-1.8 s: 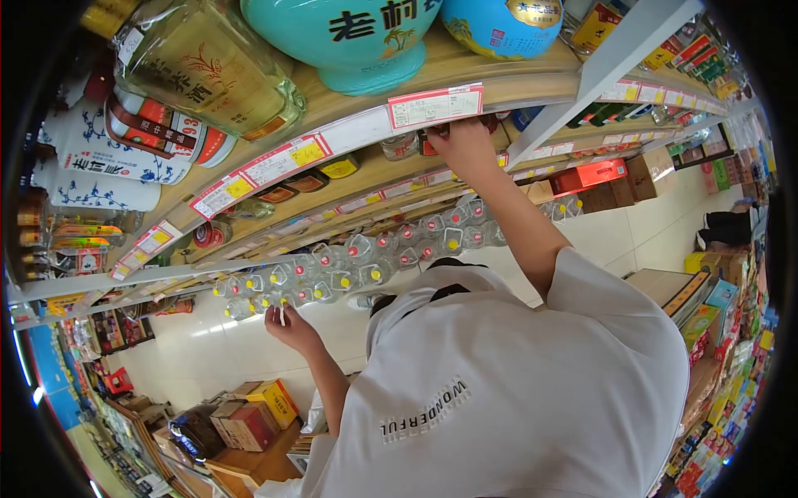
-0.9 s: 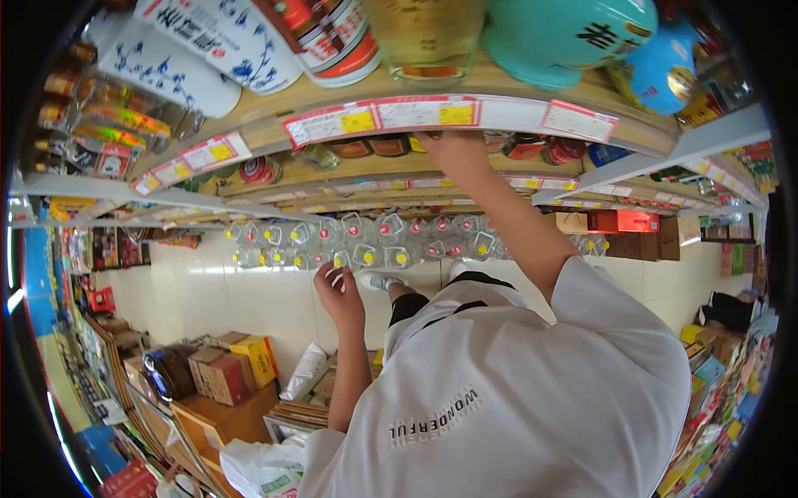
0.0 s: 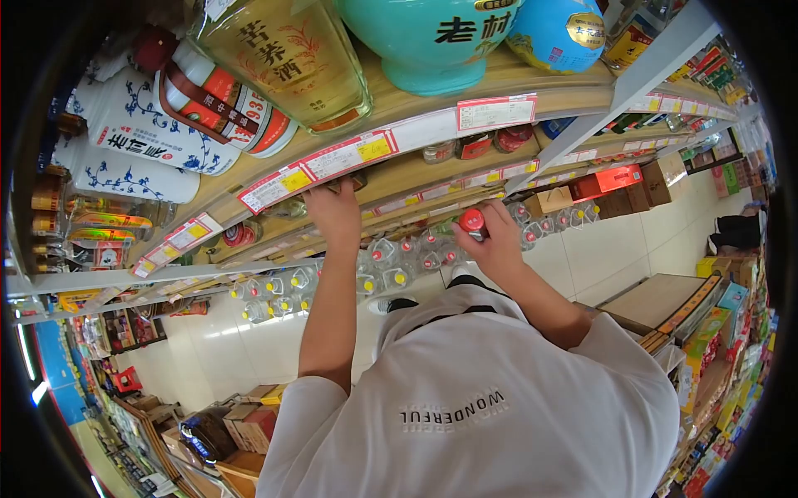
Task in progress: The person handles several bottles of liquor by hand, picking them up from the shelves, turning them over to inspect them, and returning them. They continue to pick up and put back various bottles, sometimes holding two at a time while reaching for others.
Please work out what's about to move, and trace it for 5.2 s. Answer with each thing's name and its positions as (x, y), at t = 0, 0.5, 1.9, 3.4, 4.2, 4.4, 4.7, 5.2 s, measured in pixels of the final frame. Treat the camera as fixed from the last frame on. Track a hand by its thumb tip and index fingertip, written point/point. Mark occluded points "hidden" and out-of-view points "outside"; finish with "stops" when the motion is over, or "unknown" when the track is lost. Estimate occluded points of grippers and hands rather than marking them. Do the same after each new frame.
green flask bottle with yellow label and red cap: (464, 225) (483, 218) (334, 190) hidden hidden hidden hidden (337, 182)
dark flask bottle with dark label and red cap: (349, 182) (353, 209) (318, 337) (380, 178) (384, 169) (385, 168) (383, 165) (378, 161)
left hand: (347, 174)/(320, 166) (339, 205)/(321, 205) (284, 334)/(275, 333) (382, 170)/(356, 162) (379, 156)/(357, 149) (378, 156)/(355, 148) (379, 153)/(354, 139) (379, 154)/(351, 145)
right hand: (457, 226)/(468, 209) (477, 223)/(489, 205) (325, 181)/(330, 166) (495, 239)/(495, 232) (529, 205)/(530, 200) (534, 202)/(538, 187) (523, 165)/(551, 137) (498, 143)/(527, 117)

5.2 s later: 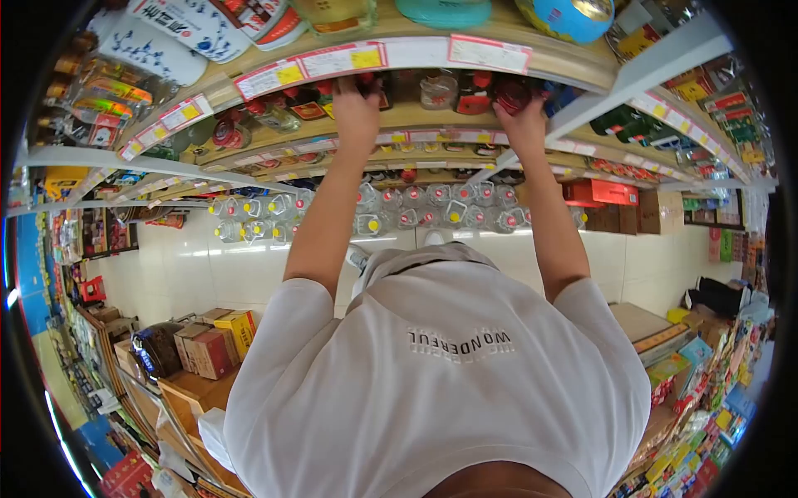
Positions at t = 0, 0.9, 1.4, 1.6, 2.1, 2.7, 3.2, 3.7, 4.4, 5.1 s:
dark flask bottle with orange-edged label and red cap: (305, 106) (305, 106) (305, 106) (305, 106) (305, 106) (305, 106) (305, 106) (300, 104) (335, 217) (418, 218)
small glass liquor jar with red lid: (511, 95) (495, 162) (400, 186) (358, 179) (266, 129) (271, 119) (270, 120) (267, 122) hidden hidden
small pale glass bottle with red cap: (276, 115) (276, 115) (272, 113) (264, 123) (192, 215) (175, 230) (179, 222) (183, 219) (246, 142) (302, 101)
left hand: (378, 82)/(353, 68) (276, 133)/(245, 136) (270, 112)/(250, 105) (259, 125)/(244, 120) (188, 216)/(182, 208) (171, 229)/(166, 223) (176, 222)/(173, 217) (180, 220)/(177, 213) (242, 145)/(235, 133) (305, 94)/(283, 84)
right hand: (496, 104)/(531, 89) (470, 167)/(509, 150) (372, 201)/(410, 171) (330, 197)/(364, 163) (244, 150)/(266, 118) (253, 138)/(276, 114) (253, 143)/(283, 111) (281, 94)/(305, 86) (303, 214)/(323, 218) (437, 208)/(438, 222)

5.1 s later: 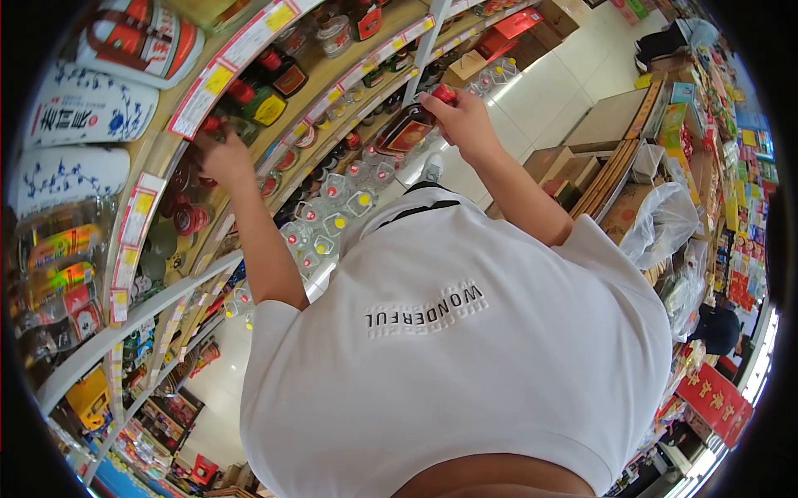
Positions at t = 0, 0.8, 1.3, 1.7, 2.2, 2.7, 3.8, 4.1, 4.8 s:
dark flask bottle with orange-edged label and red cap: (411, 126) (457, 79) (444, 71) (434, 72) (438, 44) (420, 18) (396, 3) stops
left hand: (229, 119)/(203, 129) (230, 117)/(197, 129) (232, 121)/(202, 131) (224, 127)/(200, 127) (222, 128)/(202, 129) (222, 123)/(198, 123) (241, 167)/(209, 183) (234, 165)/(209, 180) (247, 165)/(216, 180)
right hand: (423, 96)/(431, 111) (452, 72)/(466, 78) (443, 57)/(455, 60) (432, 60)/(447, 67) (434, 30)/(449, 30) (414, 2)/outside outside outside outside

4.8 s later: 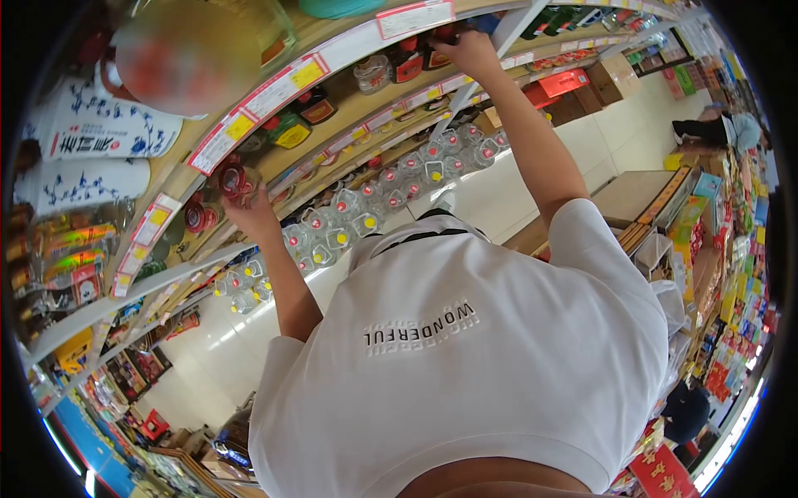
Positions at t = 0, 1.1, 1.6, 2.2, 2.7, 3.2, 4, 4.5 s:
small clear glass liquor jar with white label: (372, 75) (371, 72) (367, 71) (368, 70) (384, 63) stops
left hand: (262, 185)/(231, 190) (374, 81)/(350, 76) (376, 84)/(349, 78) (383, 84)/(352, 76) (416, 87)/(389, 79) (419, 71)/(394, 75) (416, 71)/(393, 79) (388, 85)/(364, 84)
right hand: (430, 43)/(446, 39) (402, 81)/(422, 83) (405, 80)/(420, 84) (408, 83)/(418, 87) (437, 72)/(454, 58) (438, 59)/(454, 35) (442, 56)/(455, 31) (449, 67)/(463, 32)

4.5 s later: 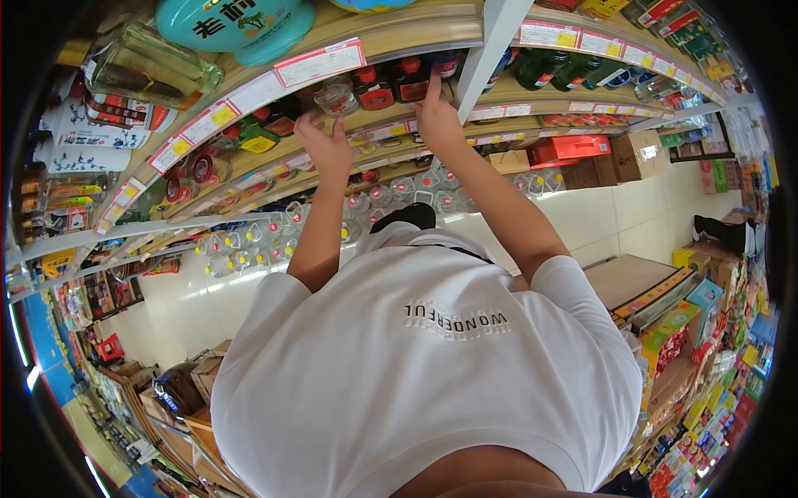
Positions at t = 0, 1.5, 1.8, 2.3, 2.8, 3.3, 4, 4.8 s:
left hand: (340, 116)/(316, 113) (339, 113)/(323, 105) (313, 129)/(286, 127) (288, 107)/(253, 114) (286, 110)/(256, 114) (266, 136)/(235, 145) (262, 140)/(240, 149) (270, 177)/(245, 168)
right hand: (414, 106)/(438, 70) (454, 205)/(472, 176) (459, 209)/(476, 182) (456, 215)/(472, 190) (457, 224)/(475, 201) (461, 230)/(480, 209) (433, 302)/(456, 290) (427, 332)/(447, 326)

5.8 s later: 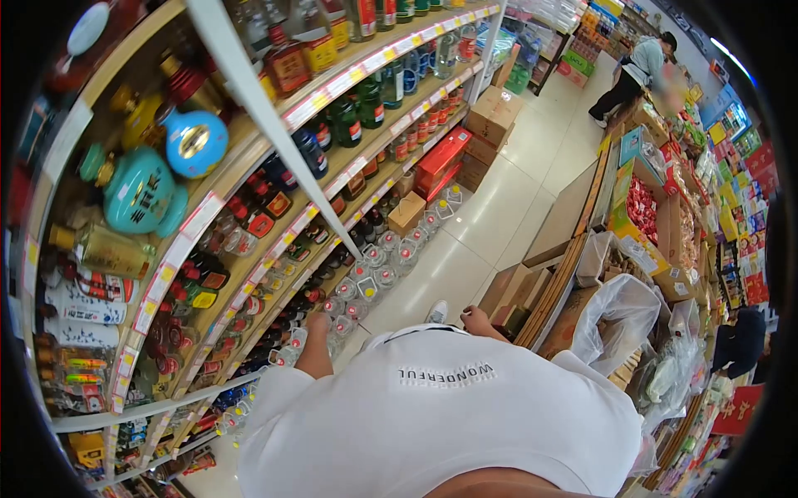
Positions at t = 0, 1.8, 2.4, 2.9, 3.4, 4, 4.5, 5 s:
tall clear liquor bottle with red label and red cap: (468, 42) (468, 42) (468, 42) (466, 41) (468, 40) (479, 46) (487, 77) (454, 130)
left hand: (323, 312)/(324, 314) (422, 202)/(421, 204) (457, 179)/(454, 183) (508, 229)/(506, 234) (487, 217)/(481, 223) (470, 188)/(462, 191) (465, 90)/(456, 93) (441, 125)/(445, 118)
right hand: (461, 316)/(464, 312) (524, 178)/(524, 181) (495, 70)/(496, 55) (465, 39)/(472, 25) (469, 39)/(474, 26) (479, 49)/(482, 34) (491, 71)/(484, 63) (460, 117)/(453, 106)

